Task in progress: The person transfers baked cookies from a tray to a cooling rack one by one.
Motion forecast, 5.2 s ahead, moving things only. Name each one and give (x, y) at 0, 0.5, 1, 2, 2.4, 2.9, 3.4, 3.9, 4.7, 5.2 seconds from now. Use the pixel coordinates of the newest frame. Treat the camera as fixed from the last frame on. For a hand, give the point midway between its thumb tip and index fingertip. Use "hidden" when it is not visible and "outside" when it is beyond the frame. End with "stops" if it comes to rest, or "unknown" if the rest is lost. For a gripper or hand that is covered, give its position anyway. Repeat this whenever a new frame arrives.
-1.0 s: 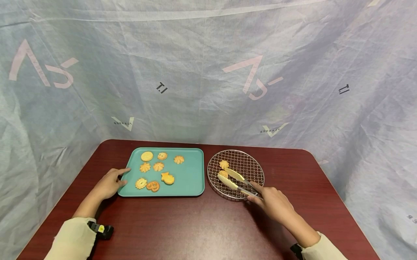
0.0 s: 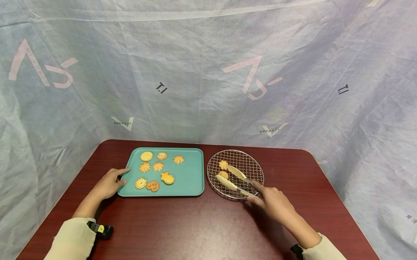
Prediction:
metal tongs with cream tips: (240, 184) (239, 182) (234, 180) (222, 175) (217, 174) (213, 173) (207, 171) (203, 169) (194, 166) (192, 166)
right hand: (250, 190) (249, 187) (242, 184) (228, 179) (223, 176) (218, 177) (213, 174) (208, 172) (200, 169) (199, 171)

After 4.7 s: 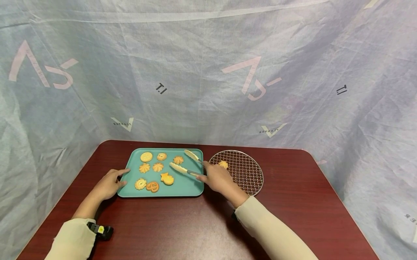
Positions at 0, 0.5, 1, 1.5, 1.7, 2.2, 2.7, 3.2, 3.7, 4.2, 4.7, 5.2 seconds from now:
metal tongs with cream tips: (194, 166) (192, 166) (192, 166) (192, 166) (192, 165) (195, 166) (201, 166) (208, 166) (217, 165) (226, 164) (236, 163) (243, 162)
flower-shaped cookie: (179, 160) (179, 160) (179, 159) (179, 159) (180, 158) (182, 159) (187, 159) (194, 158) (203, 157) (213, 156) (222, 154) (229, 153)
right hand: (199, 170) (199, 172) (198, 172) (199, 172) (200, 172) (203, 172) (208, 173) (215, 173) (224, 174) (233, 172) (243, 170) (249, 169)

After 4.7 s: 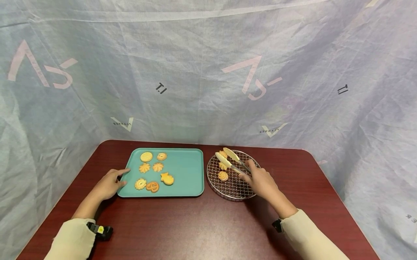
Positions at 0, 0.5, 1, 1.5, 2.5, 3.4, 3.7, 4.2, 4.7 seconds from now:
metal tongs with cream tips: (236, 163) (243, 162) (244, 162) (245, 162) (238, 166) (226, 170) (222, 172) (214, 177) (205, 181)
right hand: (243, 170) (250, 169) (250, 170) (252, 171) (245, 173) (234, 176) (230, 177) (222, 181) (212, 184)

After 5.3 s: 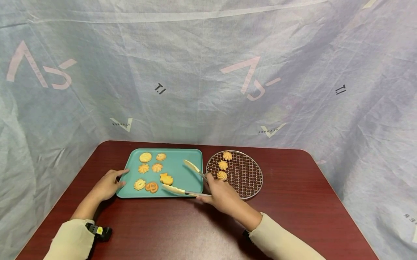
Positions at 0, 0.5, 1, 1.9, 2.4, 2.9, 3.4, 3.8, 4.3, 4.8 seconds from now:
metal tongs with cream tips: (193, 184) (188, 184) (186, 184) (183, 185) (186, 183) (190, 182) (197, 180) (204, 178) (213, 177) (222, 175)
pineapple-shaped yellow cookie: (166, 179) (166, 179) (166, 179) (167, 177) (169, 174) (174, 173) (181, 171) (187, 170) (196, 167) (206, 164)
right hand: (201, 189) (196, 190) (193, 191) (192, 193) (194, 191) (199, 190) (206, 189) (212, 189) (222, 186) (231, 186)

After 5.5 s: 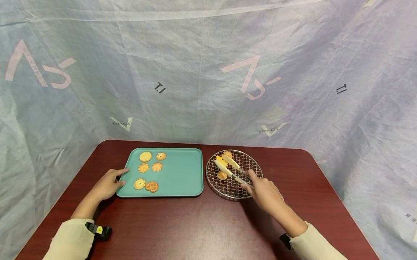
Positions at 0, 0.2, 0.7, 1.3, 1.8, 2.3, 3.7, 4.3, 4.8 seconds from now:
metal tongs with cream tips: (237, 173) (241, 172) (251, 170) (256, 170) (256, 170) (255, 170) (248, 171) (241, 175) (231, 177)
pineapple-shaped yellow cookie: (222, 161) (225, 161) (235, 159) (242, 159) stops
right hand: (246, 183) (249, 182) (259, 180) (264, 179) (264, 180) (264, 180) (256, 179) (247, 179) (237, 181)

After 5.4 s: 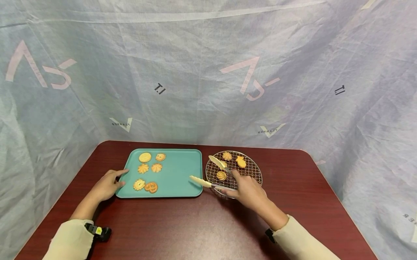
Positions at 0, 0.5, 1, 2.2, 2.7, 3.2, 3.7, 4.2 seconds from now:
metal tongs with cream tips: (220, 180) (212, 182) (205, 182) (183, 178) (178, 176) (173, 175) (171, 172) (171, 172)
right hand: (227, 183) (220, 185) (210, 183) (189, 181) (185, 182) (181, 180) stops

